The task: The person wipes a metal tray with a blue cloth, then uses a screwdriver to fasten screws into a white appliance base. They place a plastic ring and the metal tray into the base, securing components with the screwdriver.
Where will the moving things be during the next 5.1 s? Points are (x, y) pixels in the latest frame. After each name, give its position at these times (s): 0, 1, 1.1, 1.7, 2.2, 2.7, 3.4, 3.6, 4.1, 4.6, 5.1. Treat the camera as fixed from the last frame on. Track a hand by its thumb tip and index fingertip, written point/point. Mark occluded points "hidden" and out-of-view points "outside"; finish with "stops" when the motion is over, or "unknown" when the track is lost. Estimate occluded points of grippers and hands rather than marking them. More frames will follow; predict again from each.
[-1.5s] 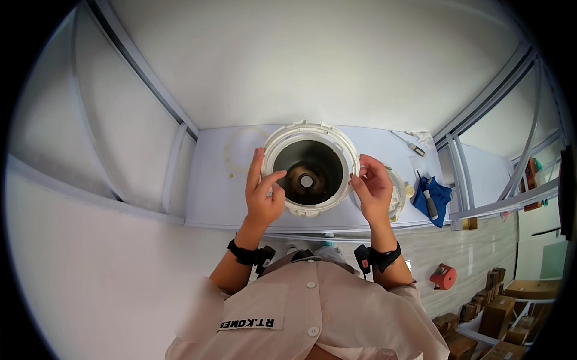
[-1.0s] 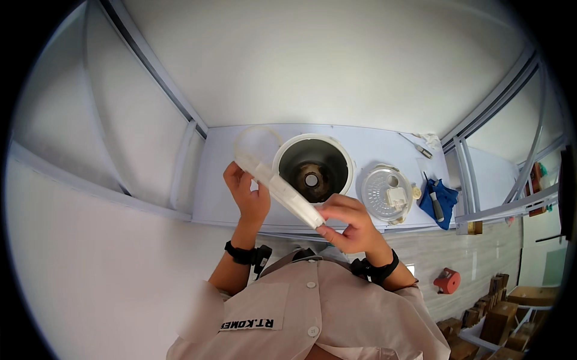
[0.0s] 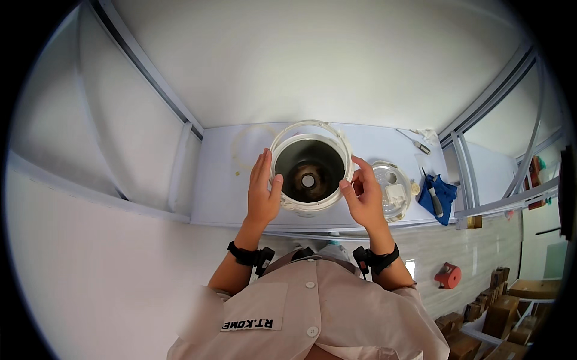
left hand: (279, 175)/(268, 152) (285, 180)/(273, 154) (287, 181)/(273, 154) (286, 181)/(274, 155) (285, 181)/(274, 155) (283, 184)/(272, 156) (279, 185)/(272, 156) (279, 185)/(271, 157) (283, 183)/(273, 156) (287, 182)/(274, 160) (287, 190)/(277, 169)
right hand: (341, 184)/(353, 158) (322, 173)/(335, 147) (324, 173)/(336, 149) (325, 172)/(335, 140) (327, 167)/(333, 140) (341, 158)/(343, 149) (341, 162)/(342, 147) (342, 161)/(341, 148) (341, 160)/(342, 148) (318, 212)/(325, 187) (320, 195)/(327, 168)

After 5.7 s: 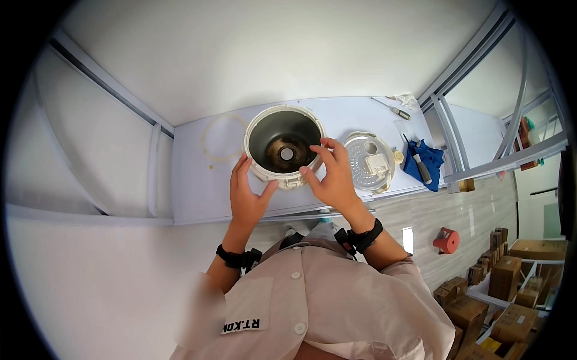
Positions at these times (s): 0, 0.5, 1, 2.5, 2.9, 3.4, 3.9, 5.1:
small white plastic cover: (376, 164) (376, 164) (376, 164) (366, 162) (372, 158) (396, 157) (390, 170) (336, 176)
left hand: (274, 183)/(251, 158) (279, 190)/(263, 168) (311, 196)/(310, 192) (364, 172)/(350, 159) (369, 170)/(357, 156) (375, 173)/(370, 155) (381, 174)/(370, 151) (304, 181)/(309, 158)
right hand: (304, 169)/(312, 148) (318, 159)/(319, 142) (342, 182)/(343, 172) (373, 171)/(372, 157) (378, 165)/(378, 149) (394, 163)/(392, 154) (398, 179)/(399, 163) (325, 189)/(341, 159)

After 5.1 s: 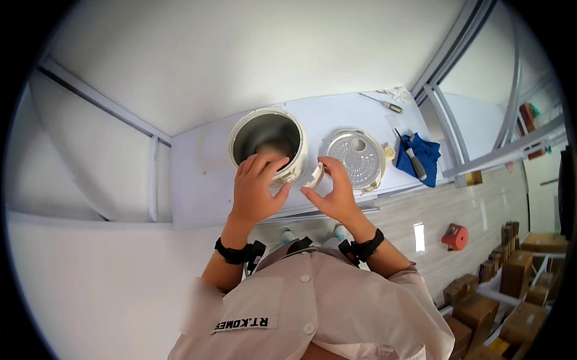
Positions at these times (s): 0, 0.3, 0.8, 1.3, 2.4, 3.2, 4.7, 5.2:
small white plastic cover: (316, 176) (306, 184) (300, 179) (302, 181) (300, 179) (302, 178) hidden hidden
left hand: (283, 183)/(285, 160) (295, 194)/(290, 165) (295, 186)/(291, 162) (296, 185)/(293, 162) (291, 183)/(292, 161) (294, 184)/(293, 163) (294, 180)/(291, 164) (299, 177)/(285, 147)
right hand: (307, 190)/(320, 158) (293, 194)/(312, 174) (286, 189)/(306, 171) (288, 189)/(305, 175) (286, 190)/(301, 177) (286, 188)/(305, 173) (289, 189)/(307, 171) (330, 187)/(335, 176)

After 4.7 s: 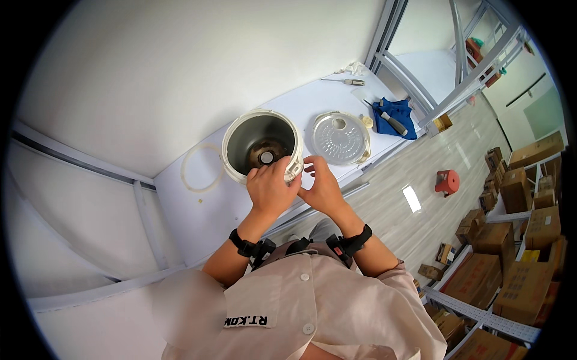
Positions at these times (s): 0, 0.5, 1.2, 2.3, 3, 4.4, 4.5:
large grey-handled screwdriver: (389, 118) (389, 118) (386, 119) (388, 121) (379, 140) (354, 204) (352, 206)
small screw: hidden hidden hidden (354, 123) (327, 135) (307, 180) (306, 180)
left hand: (296, 173)/(288, 158) (301, 167)/(279, 143) (334, 150)/(329, 145) (355, 125)/(356, 125) (323, 135)/(326, 133) (303, 177)/(310, 178) (302, 177)/(309, 178)
right hand: (294, 183)/(304, 160) (330, 168)/(330, 157) (392, 129)/(394, 118) (396, 133)/(392, 119) (391, 148)/(382, 137) (363, 216)/(364, 203) (361, 217)/(363, 204)

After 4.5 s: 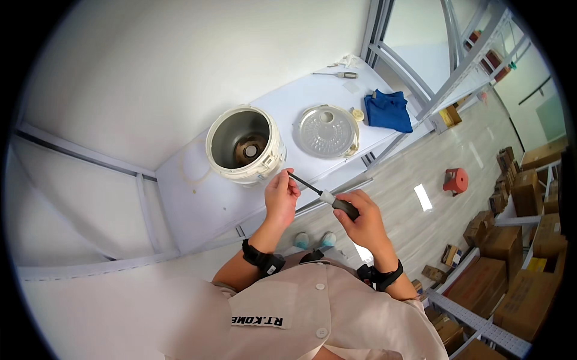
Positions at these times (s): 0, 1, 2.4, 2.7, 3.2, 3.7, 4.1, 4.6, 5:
large grey-handled screwdriver: (328, 198) (309, 196) (302, 194) (300, 193) (300, 190) (300, 185) (297, 185) (295, 185) (298, 179)
left hand: (283, 170)/(291, 170) (285, 170)/(291, 167) (311, 195)/(314, 188) (307, 194)/(314, 184) (306, 188)/(313, 181) (307, 185)/(312, 179) (305, 186)/(310, 182) (302, 184)/(310, 176) (291, 185)/(287, 182)
right hand: (338, 210)/(340, 196) (322, 205)/(327, 195) (322, 213)/(334, 198) (329, 205)/(331, 198) (322, 203)/(332, 194) (323, 201)/(333, 189) (320, 201)/(329, 188) (317, 202)/(325, 189) (325, 192)/(329, 184)

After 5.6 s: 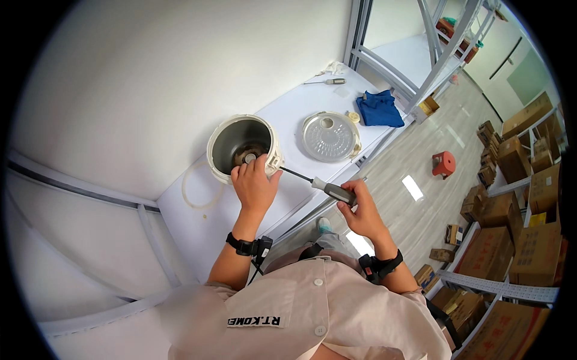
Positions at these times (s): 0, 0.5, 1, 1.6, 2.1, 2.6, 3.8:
white rice cooker base: (244, 152) (265, 160) (267, 161) (266, 161) (266, 160) (266, 160) (261, 166)
large grey-handled screwdriver: (320, 184) (340, 200) (338, 203) (336, 206) (338, 204) (357, 188) (302, 169)
left hand: (278, 173)/(265, 155) (296, 186)/(286, 169) (298, 185)/(287, 168) (296, 185)/(287, 165) (297, 184)/(288, 166) (300, 184)/(288, 168) (277, 208)/(258, 185)
right hand: (339, 203)/(342, 184) (361, 206)/(357, 198) (359, 211)/(356, 207) (347, 219)/(348, 208) (352, 211)/(350, 205) (366, 202)/(365, 193) (305, 177)/(300, 161)

